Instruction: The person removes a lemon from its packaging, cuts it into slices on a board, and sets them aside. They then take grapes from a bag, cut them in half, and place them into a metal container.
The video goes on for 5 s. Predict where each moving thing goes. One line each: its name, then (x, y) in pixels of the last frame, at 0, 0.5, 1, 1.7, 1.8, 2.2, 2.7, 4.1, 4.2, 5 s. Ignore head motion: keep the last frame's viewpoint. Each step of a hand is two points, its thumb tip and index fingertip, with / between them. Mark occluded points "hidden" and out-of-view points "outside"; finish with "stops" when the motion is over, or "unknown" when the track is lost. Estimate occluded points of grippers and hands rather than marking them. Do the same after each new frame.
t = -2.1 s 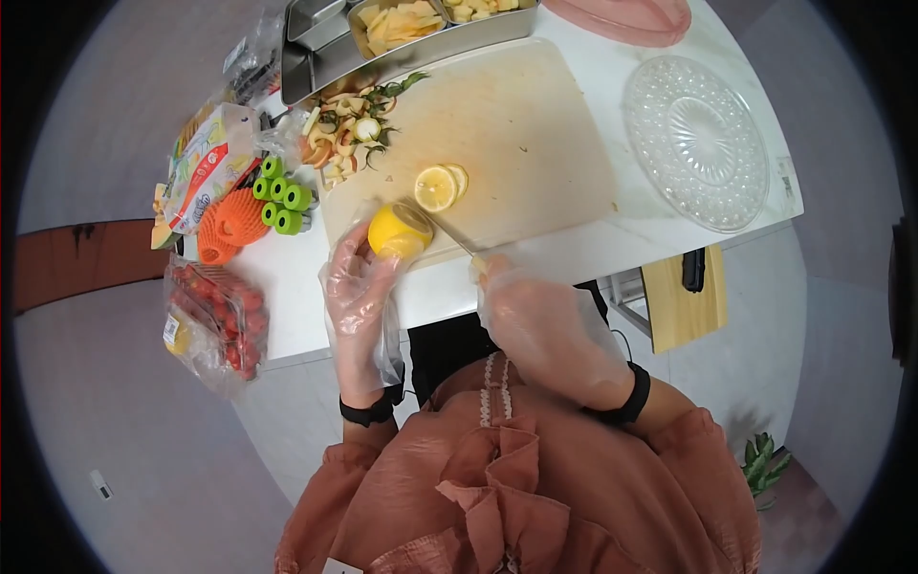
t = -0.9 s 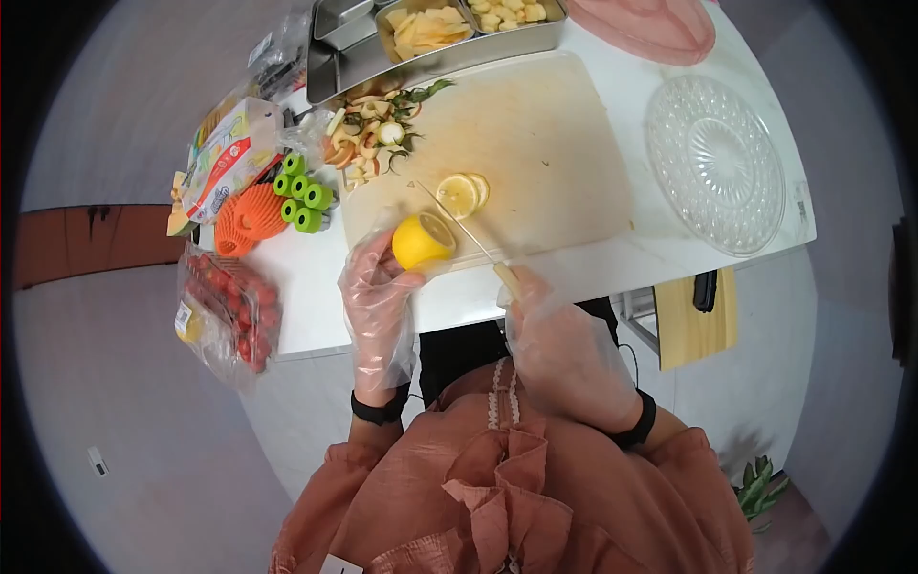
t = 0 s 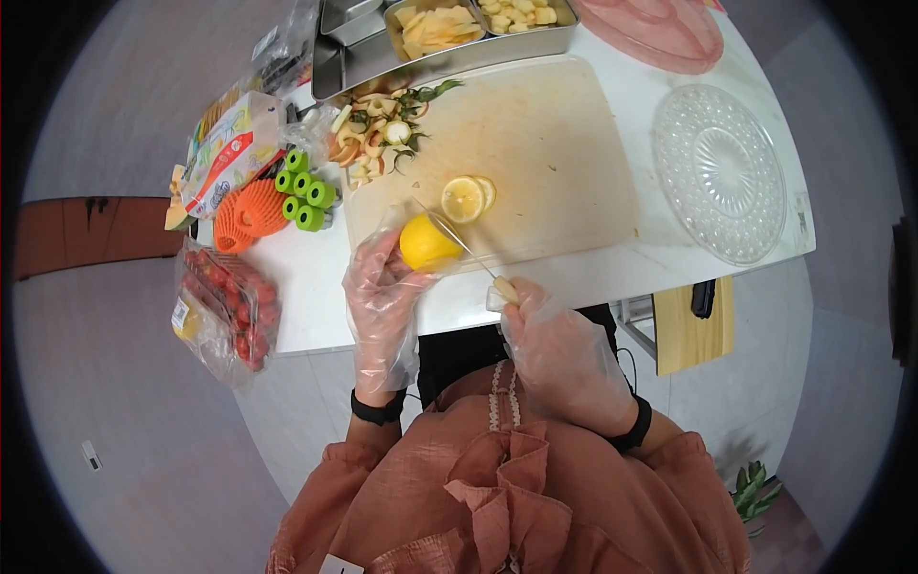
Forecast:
cut yellow lemon: (430, 241) (431, 244) (429, 244) (415, 245) stops
knife with a pale handle: (488, 270) (481, 269) (514, 245) (547, 167) (546, 169) (481, 134) stops
stacked lemon slices: (463, 199) (463, 199) (463, 199) (463, 199) (463, 199) (461, 199) (472, 174) (484, 174) stops
left hand: (436, 273)/(401, 229) (447, 278)/(403, 226) (449, 275)/(402, 221) (433, 274)/(391, 228) stops
right hand: (505, 311)/(520, 298) (505, 316)/(519, 300) (523, 297)/(534, 273) (564, 205)/(564, 167) (566, 199)/(568, 160) (470, 233)/(443, 177) (470, 193)/(464, 163) (491, 164)/(487, 148) (486, 164)/(480, 145) (524, 157)/(510, 136)

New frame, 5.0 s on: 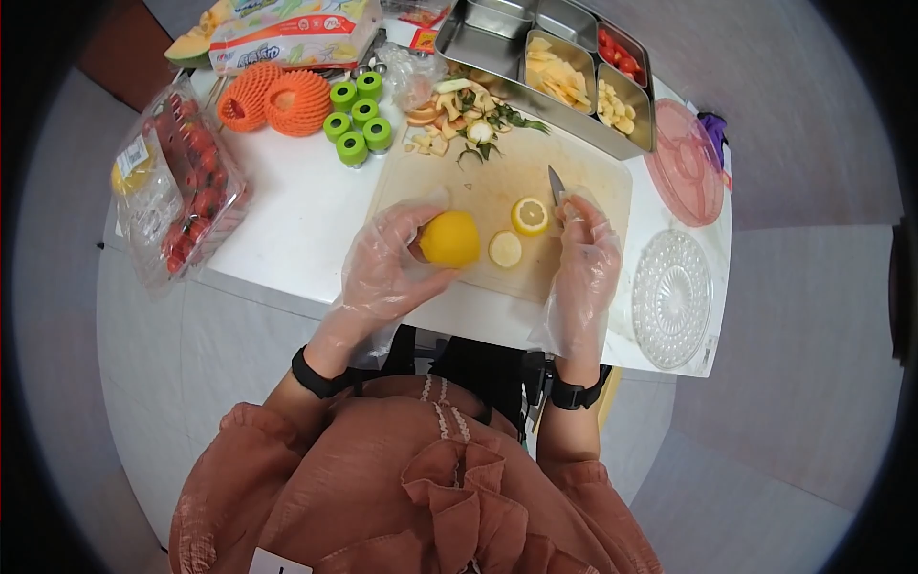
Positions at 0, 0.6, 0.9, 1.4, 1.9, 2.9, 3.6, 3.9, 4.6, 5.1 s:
knife with a pale handle: (559, 192) (559, 192) (559, 192) (559, 192) (559, 192) (559, 192) (584, 248) stops
right hand: (574, 224)/(572, 202) (565, 238)/(569, 215) (539, 242)/(537, 203) (538, 240)/(522, 192) (570, 214)/(563, 180) (590, 279)/(606, 261) (579, 288)/(600, 259) stops

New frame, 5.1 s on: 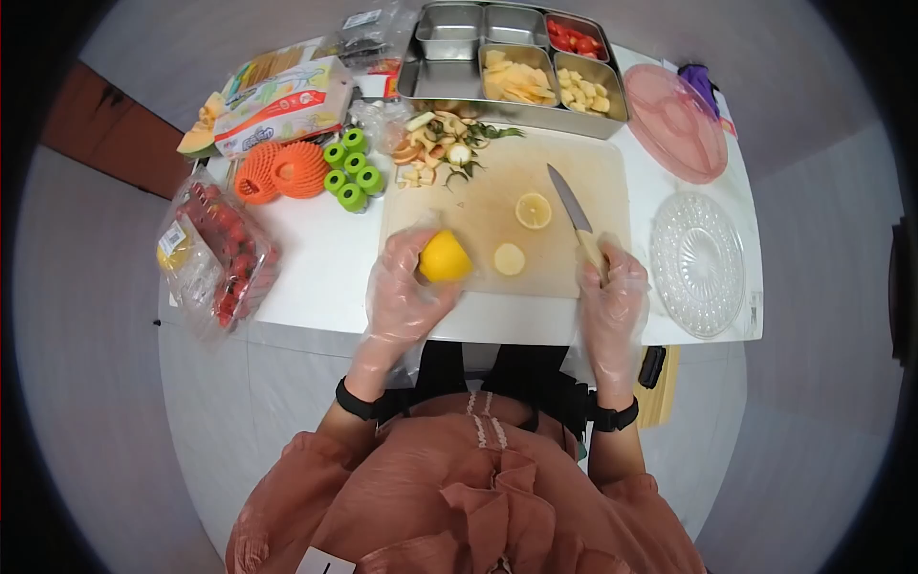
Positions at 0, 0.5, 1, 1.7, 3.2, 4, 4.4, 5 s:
knife with a pale handle: (582, 230) (579, 233) hidden hidden (527, 257) stops
green and steel fruit cutter: (369, 179) (369, 179) (369, 179) (369, 185) (532, 195) stops
left hand: (448, 284)/(435, 234) (442, 270)/(420, 224) (444, 266)/(422, 223) (440, 267)/(415, 220) (441, 268)/(417, 226) stops
right hand: (591, 271)/(606, 241) (593, 274)/(609, 246) (408, 184)/(386, 166) (381, 190)/(361, 173) (548, 205)/(528, 176) (548, 205)/(527, 177) (551, 206)/(528, 179) (554, 199)/(534, 188)

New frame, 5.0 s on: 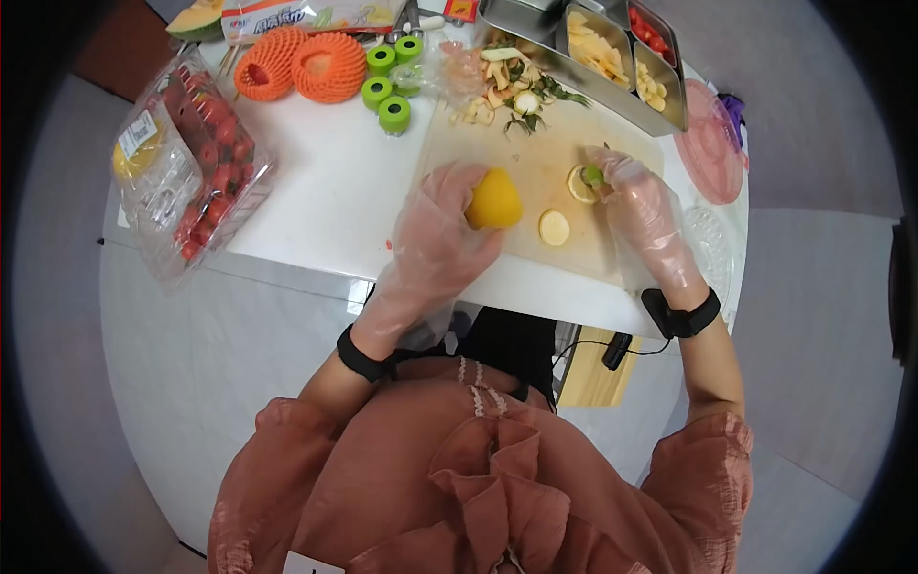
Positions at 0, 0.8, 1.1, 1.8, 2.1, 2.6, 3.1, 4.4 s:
stacked lemon slices: (582, 184) (582, 184) (582, 184) (582, 184) (581, 183) (609, 165) (597, 160) (576, 150)
small lemon end piece: (554, 228) (554, 228) (554, 228) (554, 228) (554, 228) (554, 228) (554, 228) (571, 177)
green and steel fruit cutter: (592, 175) (654, 177) (657, 216) hidden hidden hidden hidden hidden
right hand: (614, 183)/(599, 166) (649, 186)/(647, 164) (645, 224)/(649, 200) (605, 214)/(609, 181) (593, 205)/(593, 163) (629, 179)/(617, 159) (615, 165)/(606, 161) (587, 198)/(598, 174)

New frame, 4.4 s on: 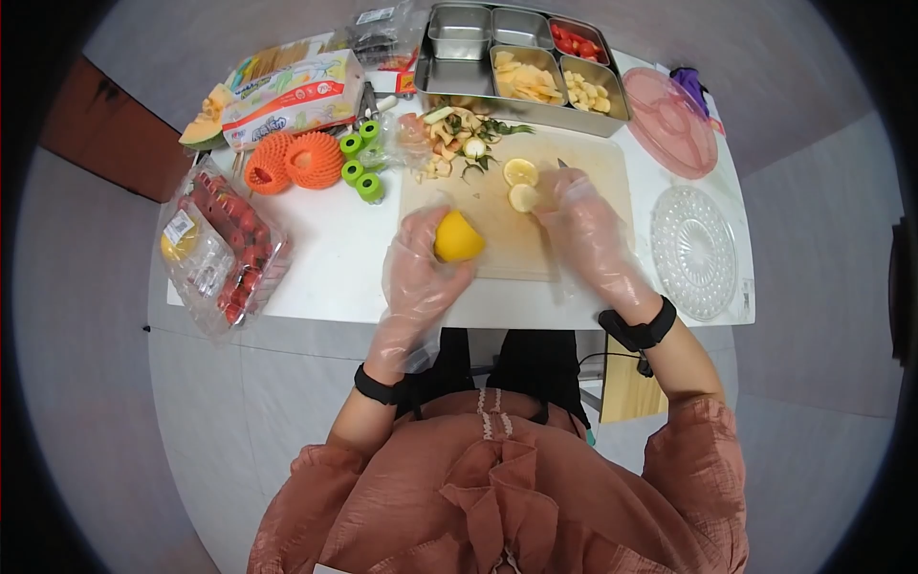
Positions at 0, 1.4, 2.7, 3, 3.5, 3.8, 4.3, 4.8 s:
small lemon end piece: (524, 198) (506, 191) stops
right hand: (542, 211)/(545, 187) (549, 223)/(554, 219) (546, 247)/(548, 209) (549, 252)/(556, 214) (566, 264)/(573, 234) (556, 245)/(562, 212) (571, 254)/(578, 220) (594, 261)/(593, 227)

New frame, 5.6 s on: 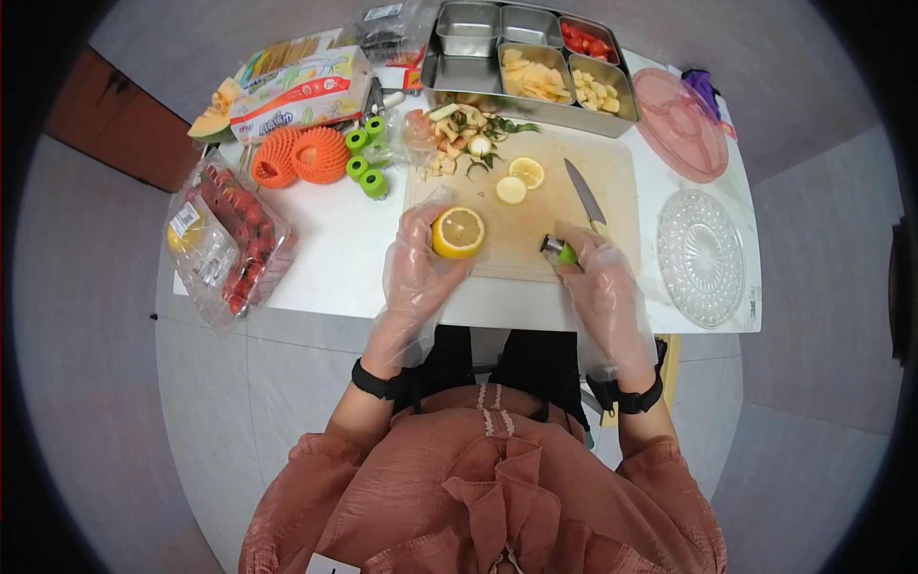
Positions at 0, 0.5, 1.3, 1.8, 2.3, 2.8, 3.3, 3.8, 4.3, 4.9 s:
cut yellow lemon: (457, 233) (456, 233) (458, 232) (459, 232) (463, 234) (460, 238) (462, 236) (454, 230) (455, 217) (486, 201)
knife with a pale handle: (598, 221) (598, 221) (598, 221) (598, 221) (598, 221) (598, 221) (598, 221) (608, 226) (619, 227) (601, 235)
green and steel fruit cutter: (559, 251) (566, 238) (543, 153) (528, 127) (399, 171) (389, 172) stops
right hand: (564, 261)/(568, 230) (567, 248)/(571, 223) (562, 162)/(553, 138) (548, 134)/(532, 110) (411, 174)/(392, 155) (401, 166)/(384, 151) (628, 205)/(631, 200) (600, 254)/(616, 239) (616, 255)/(623, 243) (602, 258)/(607, 252)

